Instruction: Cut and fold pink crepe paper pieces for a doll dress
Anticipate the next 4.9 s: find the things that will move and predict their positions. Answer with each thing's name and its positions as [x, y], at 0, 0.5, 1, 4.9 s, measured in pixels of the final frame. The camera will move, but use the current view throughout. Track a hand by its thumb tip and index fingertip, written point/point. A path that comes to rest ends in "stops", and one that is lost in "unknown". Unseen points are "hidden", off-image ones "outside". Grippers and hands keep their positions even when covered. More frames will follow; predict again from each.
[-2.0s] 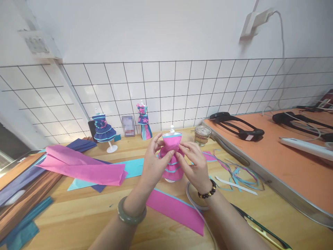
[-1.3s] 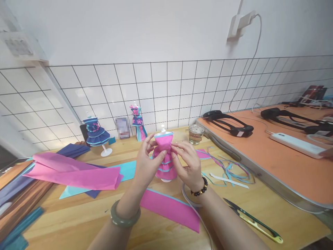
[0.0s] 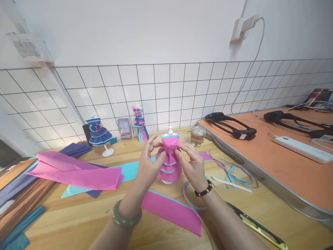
pink tiered doll dress on mannequin stand: [170, 158] [170, 159] [169, 159] [155, 134]
pink crepe paper strip with blue trim: [172, 211] [172, 211] [172, 211] [149, 203]
left hand: [166, 151]/[158, 135] [164, 151]/[157, 134] [148, 156]/[149, 156] [151, 202]/[152, 191]
right hand: [178, 152]/[175, 146] [181, 150]/[177, 145] [187, 146]/[188, 139] [154, 148]/[154, 144]

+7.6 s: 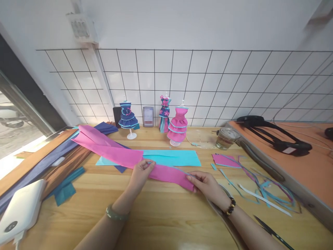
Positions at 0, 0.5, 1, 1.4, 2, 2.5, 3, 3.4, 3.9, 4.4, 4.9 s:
pink crepe paper strip with blue trim: [170, 175] [172, 174] [163, 167] [161, 165] [162, 167] stops
white tape roll: [219, 198] [219, 198] [219, 198] [222, 199] [229, 198] [262, 195] [227, 164] [214, 156] [210, 151] [235, 159] hidden
left hand: [156, 163]/[154, 165] [154, 162]/[153, 163] [151, 160]/[147, 156] [149, 161]/[143, 152] [150, 161]/[148, 154] [151, 161]/[150, 156] [150, 161]/[149, 157] stops
right hand: [187, 178]/[184, 181] [192, 172]/[189, 177] [209, 167]/[204, 159] [223, 212]/[223, 206] [233, 216]/[230, 217] [265, 211]/[261, 213] [227, 171]/[229, 175] [215, 162]/[216, 165] [209, 157]/[210, 161] [237, 165]/[235, 168] unknown

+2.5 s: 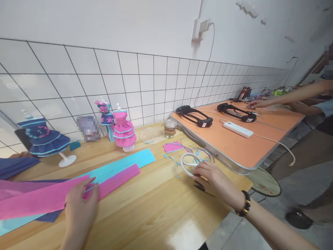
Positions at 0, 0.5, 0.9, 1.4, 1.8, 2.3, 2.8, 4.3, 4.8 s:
pink crepe paper strip with blue trim: [116, 181] [115, 182] [115, 183] [115, 182] [115, 181] [116, 181] [116, 182] [127, 188] [132, 193]
white tape roll: [191, 165] [172, 150] [162, 148] [159, 145] [178, 144] hidden hidden [182, 142] [182, 142]
left hand: [97, 184]/[95, 177] [95, 185]/[95, 179] [94, 185]/[95, 180] [93, 186]/[95, 181] [95, 185]/[97, 180] [95, 185]/[96, 181] [94, 185]/[95, 180] [114, 193]/[120, 191] [116, 189]/[120, 191]
right hand: [194, 176]/[193, 178] [173, 156]/[175, 159] [163, 153]/[165, 155] [158, 150]/[161, 154] [178, 149]/[178, 151] unknown

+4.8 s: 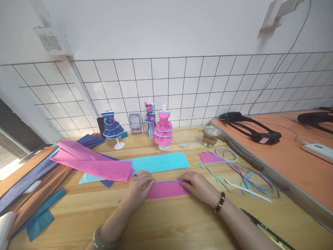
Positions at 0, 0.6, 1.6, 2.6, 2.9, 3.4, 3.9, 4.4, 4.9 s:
pink tiered doll dress on mannequin stand: [163, 130] [163, 130] [165, 130] [149, 147] [142, 145] [150, 149] [165, 153] [167, 155] [166, 156]
pink crepe paper strip with blue trim: [166, 190] [168, 190] [169, 189] [170, 189] [172, 193] [171, 220] [169, 224] stops
left hand: [154, 181]/[156, 184] [150, 164]/[150, 160] [169, 120]/[153, 107] [143, 129]/[132, 121] [136, 131]/[123, 122] [147, 135]/[131, 125] [172, 147]/[154, 125] [174, 156]/[158, 125] [161, 154]/[155, 126]
right hand: [181, 182]/[177, 183] [180, 181]/[177, 184] [181, 179]/[182, 183] [181, 180]/[179, 180] [181, 186]/[180, 189] [180, 196]/[176, 199] [187, 172]/[183, 168] [185, 162]/[185, 150] [168, 152]/[167, 146]

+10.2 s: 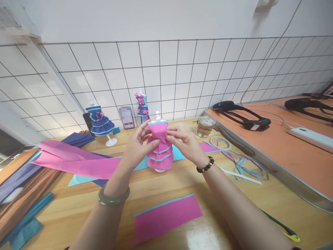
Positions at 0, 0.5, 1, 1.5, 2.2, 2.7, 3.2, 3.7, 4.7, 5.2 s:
pink tiered doll dress on mannequin stand: [160, 145] [159, 147] [156, 147] [156, 157] [163, 161] [164, 160] [163, 159] [163, 159] [152, 183] [158, 191]
left hand: [161, 141]/[153, 119] [161, 140]/[152, 119] [155, 136]/[144, 117] [149, 133]/[146, 121] [168, 143]/[159, 122] [170, 145]/[161, 122] [171, 144]/[170, 131] [171, 144]/[171, 130] [148, 142]/[156, 137] [159, 146]/[164, 142]
right hand: [168, 138]/[162, 133] [166, 139]/[161, 133] [167, 137]/[162, 133] [170, 135]/[163, 133] [178, 127]/[169, 124] [178, 127]/[168, 125] [178, 127]/[168, 126] [178, 126]/[168, 126] [173, 133]/[165, 125] [168, 145]/[162, 123]

